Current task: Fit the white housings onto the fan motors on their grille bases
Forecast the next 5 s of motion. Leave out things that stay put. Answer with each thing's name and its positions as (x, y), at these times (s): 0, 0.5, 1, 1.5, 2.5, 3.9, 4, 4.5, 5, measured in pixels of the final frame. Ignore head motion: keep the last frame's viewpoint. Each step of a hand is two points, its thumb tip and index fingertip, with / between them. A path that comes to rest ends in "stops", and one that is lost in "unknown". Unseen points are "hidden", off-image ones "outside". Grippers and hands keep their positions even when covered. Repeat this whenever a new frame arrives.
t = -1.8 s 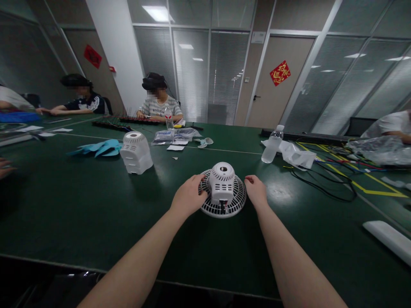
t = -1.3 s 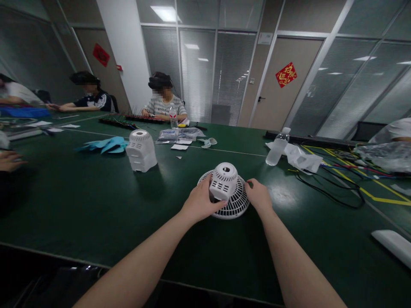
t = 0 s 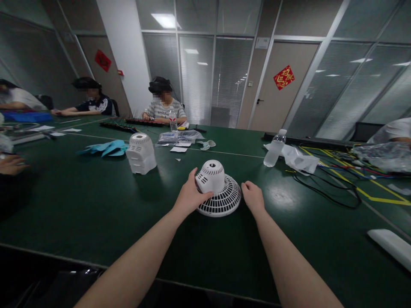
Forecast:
white vented motor housing: (211, 177) (166, 176) (129, 181) (88, 187) (93, 130) (170, 135) (173, 135) (221, 138) (235, 141)
round white fan grille with motor: (218, 195) (177, 192) (142, 196) (105, 201) (102, 199) stops
stack of white housings: (141, 154) (141, 154) (141, 154) (141, 154) (141, 154) (170, 153) (172, 152) (217, 155) (229, 158)
left hand: (212, 193)/(197, 167) (169, 190)/(147, 175) unknown

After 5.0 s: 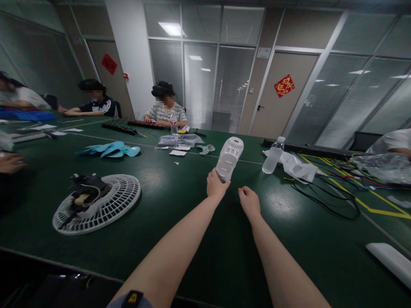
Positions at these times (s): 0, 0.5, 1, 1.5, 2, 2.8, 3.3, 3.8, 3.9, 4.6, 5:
round white fan grille with motor: (97, 203) (97, 203) (97, 203) (107, 200) (114, 199) (219, 207) (224, 211) (222, 212) (222, 213) (224, 210) (226, 210)
left hand: (229, 181)/(217, 167) (223, 181)/(221, 180) (183, 187)/(183, 180) unknown
right hand: (240, 189)/(239, 195) (236, 191)/(234, 191) (236, 191)/(234, 192) (237, 192)/(234, 192) (237, 192)/(234, 192) (241, 188)/(238, 193) (243, 187)/(239, 190) (234, 192)/(231, 187) (232, 193)/(230, 186) (236, 190)/(234, 186) (247, 175)/(253, 168)

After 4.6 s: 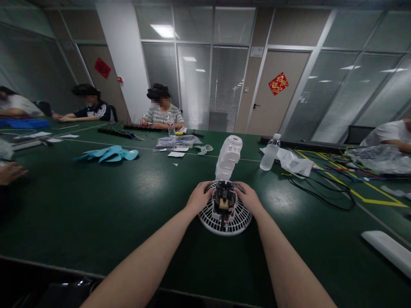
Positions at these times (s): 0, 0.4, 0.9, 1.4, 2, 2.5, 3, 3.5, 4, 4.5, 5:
white vented motor housing: (232, 145) (232, 145) (231, 147) (234, 140) (233, 177) (221, 189) stops
left hand: (212, 188)/(212, 182) (211, 186)/(211, 182) (211, 186)/(211, 182) (210, 186)/(211, 182) (208, 183)/(209, 178) (217, 195)/(217, 173) (218, 217)/(216, 172) (221, 213)/(213, 171) stops
right hand: (235, 188)/(233, 183) (245, 173)/(251, 165) (226, 152)/(245, 141) (229, 147)/(247, 137) (229, 190)/(252, 171) (225, 198)/(237, 182) (226, 213)/(237, 178) (230, 208)/(234, 181) (230, 211)/(236, 180) stops

